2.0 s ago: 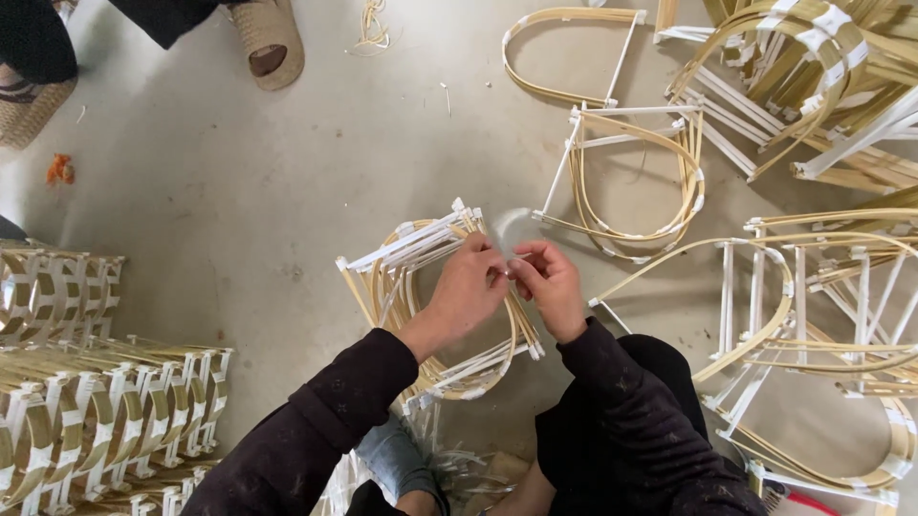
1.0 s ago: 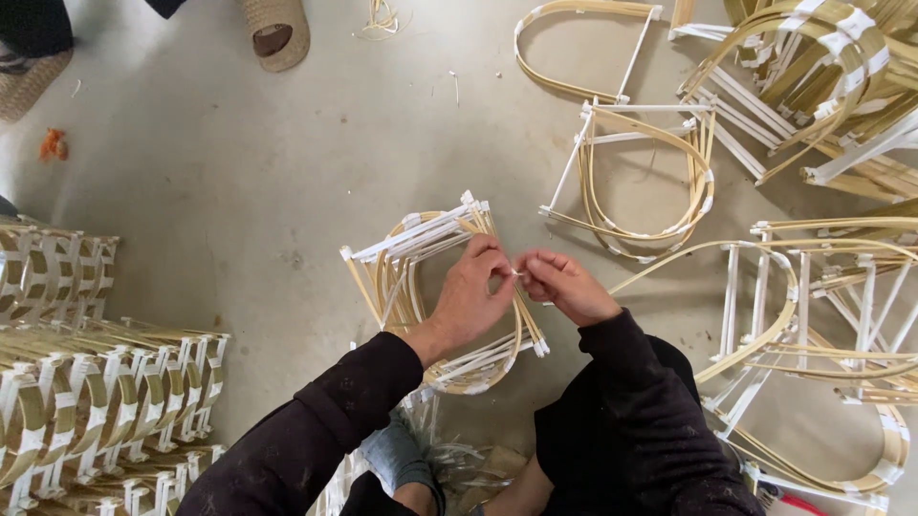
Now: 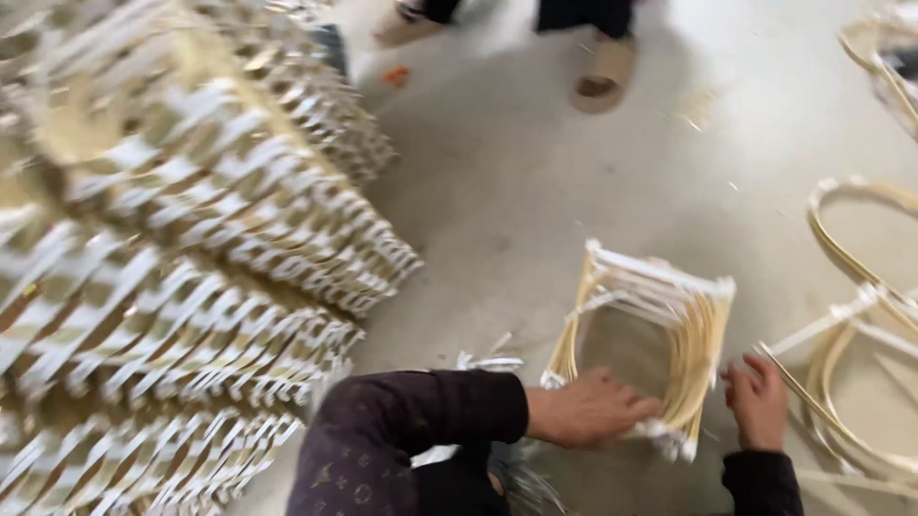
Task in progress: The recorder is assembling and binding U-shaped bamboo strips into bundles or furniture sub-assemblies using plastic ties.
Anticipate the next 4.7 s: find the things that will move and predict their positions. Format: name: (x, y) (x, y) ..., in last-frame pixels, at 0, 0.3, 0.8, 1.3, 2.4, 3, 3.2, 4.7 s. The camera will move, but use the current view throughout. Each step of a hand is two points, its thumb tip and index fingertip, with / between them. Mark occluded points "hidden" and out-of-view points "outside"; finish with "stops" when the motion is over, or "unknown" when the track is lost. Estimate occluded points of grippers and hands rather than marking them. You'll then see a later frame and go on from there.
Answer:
bundle of U-shaped bamboo frames: (641, 344) (617, 337) (260, 101) hidden hidden hidden hidden hidden
white plastic tie strip: hidden hidden hidden hidden hidden (525, 358) (566, 381) (589, 392)
left hand: (608, 438)/(649, 408) (584, 401)/(614, 386) (276, 203)/(254, 165) unknown
right hand: (734, 369)/(743, 358) (742, 359)/(754, 352) (733, 351)/(746, 344) (726, 351)/(742, 342) (714, 376)/(726, 364) (665, 388)/(667, 371) (588, 386)/(584, 371) (647, 378)/(634, 376)

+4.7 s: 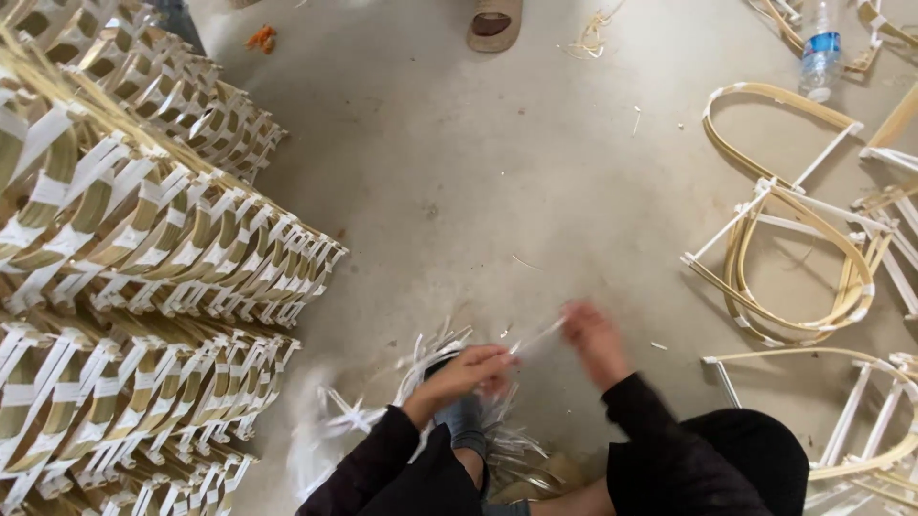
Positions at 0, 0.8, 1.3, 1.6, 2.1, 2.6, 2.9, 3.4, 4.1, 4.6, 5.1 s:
white plastic tie strip: (531, 341) (540, 305) (608, 307) (595, 332) (565, 316) (546, 327) (559, 356) (577, 305) (594, 309) stops
U-shaped bamboo frame with white crossbar: (782, 261) (782, 261) (782, 261) (821, 267) (574, 269) (531, 302) (581, 358) (559, 306) (585, 301) stops
U-shaped bamboo frame with white crossbar: hidden hidden hidden hidden (792, 283) (792, 283) (792, 283) (792, 283) (781, 272) (578, 273) (570, 289)
U-shaped bamboo frame with white crossbar: hidden hidden hidden hidden (808, 259) (808, 259) (808, 259) (808, 259) (792, 258) (581, 295) (796, 224)
left hand: (503, 367)/(508, 354) (471, 347)/(455, 272) (492, 317)/(498, 319) (511, 354)/(512, 352) (496, 301)/(505, 297) (468, 284)/(484, 298) (525, 300)/(548, 315) (513, 284)/(507, 281) (537, 318)/(535, 294) (536, 297)/(539, 284) (502, 303)/(500, 288)
right hand: (578, 312)/(567, 314) (605, 311)/(604, 305) (747, 286)/(751, 282) (695, 288)/(717, 267) (618, 341)/(627, 337) (616, 326)/(608, 292) (566, 367)/(569, 295) (679, 309)/(669, 305) (705, 279)/(711, 273) (630, 356)/(609, 345) (721, 279)/(732, 252)

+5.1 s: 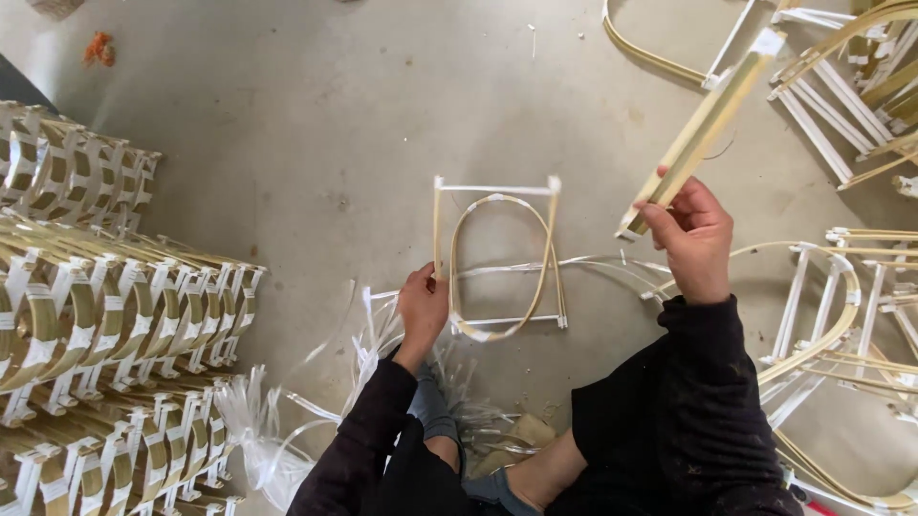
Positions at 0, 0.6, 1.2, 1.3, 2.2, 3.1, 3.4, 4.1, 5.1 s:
U-shaped bamboo frame with white crossbar: (700, 136) (497, 247) (516, 261) (516, 261) (516, 261) hidden hidden hidden hidden
U-shaped bamboo frame with white crossbar: (767, 301) (767, 301) (767, 301) (767, 301) (691, 236) (519, 255) (519, 255) hidden hidden
U-shaped bamboo frame with white crossbar: hidden hidden hidden hidden hidden outside outside (540, 318) (433, 319)
U-shaped bamboo frame with white crossbar: hidden hidden hidden hidden hidden outside outside (448, 282) (446, 265)
U-shaped bamboo frame with white crossbar: hidden hidden hidden hidden hidden outside outside (447, 273) (444, 260)
left hand: (443, 279)/(438, 263) (449, 294)/(448, 289) (458, 298)/(453, 278) (462, 296)/(457, 276) (458, 286)/(453, 268) (466, 280)/(451, 255) (471, 279)/(458, 251) (421, 347)/(434, 316) (385, 408)/(388, 335)
right hand: (642, 209)/(649, 176) (563, 247)/(562, 248) (710, 225)/(723, 198) (786, 268)/(811, 250) (728, 290)/(729, 264) (888, 350)/outside (900, 338)/(888, 338) (602, 294)/(598, 265) (493, 364)/(478, 350)

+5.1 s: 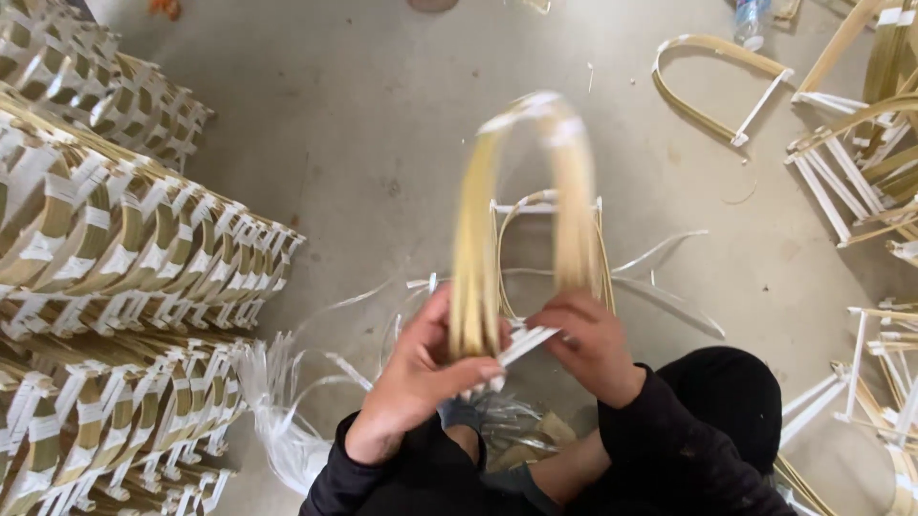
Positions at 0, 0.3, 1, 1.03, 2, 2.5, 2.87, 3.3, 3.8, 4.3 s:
U-shaped bamboo frame with white crossbar: (528, 236) (556, 230) (506, 246) (506, 246) (545, 274) (535, 261) hidden hidden hidden hidden
U-shaped bamboo frame with white crossbar: (516, 236) (542, 226) (487, 246) (487, 246) (406, 252) (535, 252) (558, 257) (558, 257) (558, 257) hidden
U-shaped bamboo frame with white crossbar: hidden hidden hidden hidden hidden hidden hidden outside (833, 269) (554, 251)
left hand: (482, 347)/(482, 286) (497, 364)/(503, 292) (513, 349)/(520, 333) (512, 350)/(519, 334) (472, 351)/(502, 317) (552, 340)/(578, 315) (518, 284)/(511, 249) (498, 264)/(493, 231) (482, 259)/(476, 235) (483, 263)/(476, 240)
right hand: (542, 341)/(535, 324) (561, 337)/(567, 319) (531, 341)/(533, 334) (533, 341)/(533, 334) (534, 214)/(530, 204) (597, 252)/(596, 227) (642, 270)/(651, 248) outside (837, 336)/(851, 332) (645, 286)/(652, 249)

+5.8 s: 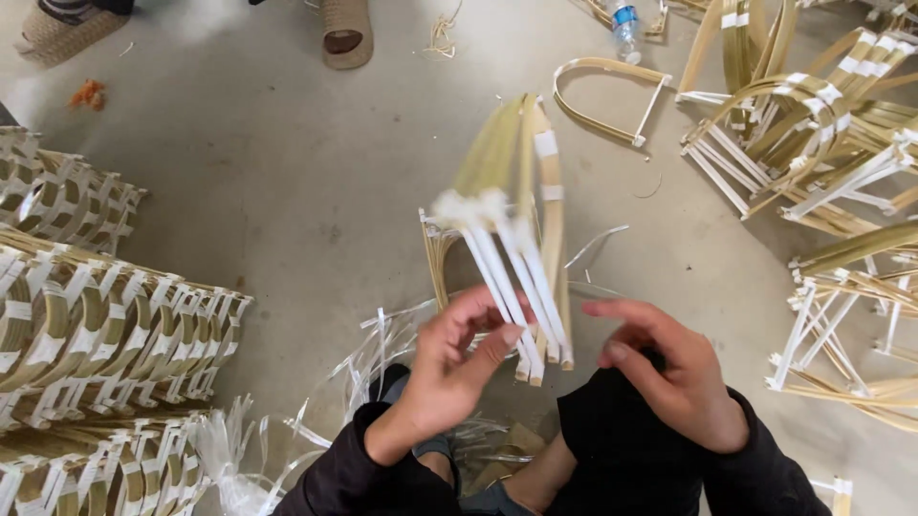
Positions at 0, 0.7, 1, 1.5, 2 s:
U-shaped bamboo frame with white crossbar: (524, 236) (732, 210) (484, 257) (485, 269) (485, 269)
U-shaped bamboo frame with white crossbar: (495, 236) (261, 271) (256, 278) (347, 257) (503, 248)
left hand: (517, 332)/(526, 297) (353, 393)/(348, 375) (347, 373)/(343, 359) (382, 372)/(391, 347) (460, 354)/(488, 320)
right hand: (607, 352)/(595, 314) (676, 279)/(669, 276) (535, 330)/(528, 323) (549, 306)/(541, 277) (577, 283)/(565, 256)

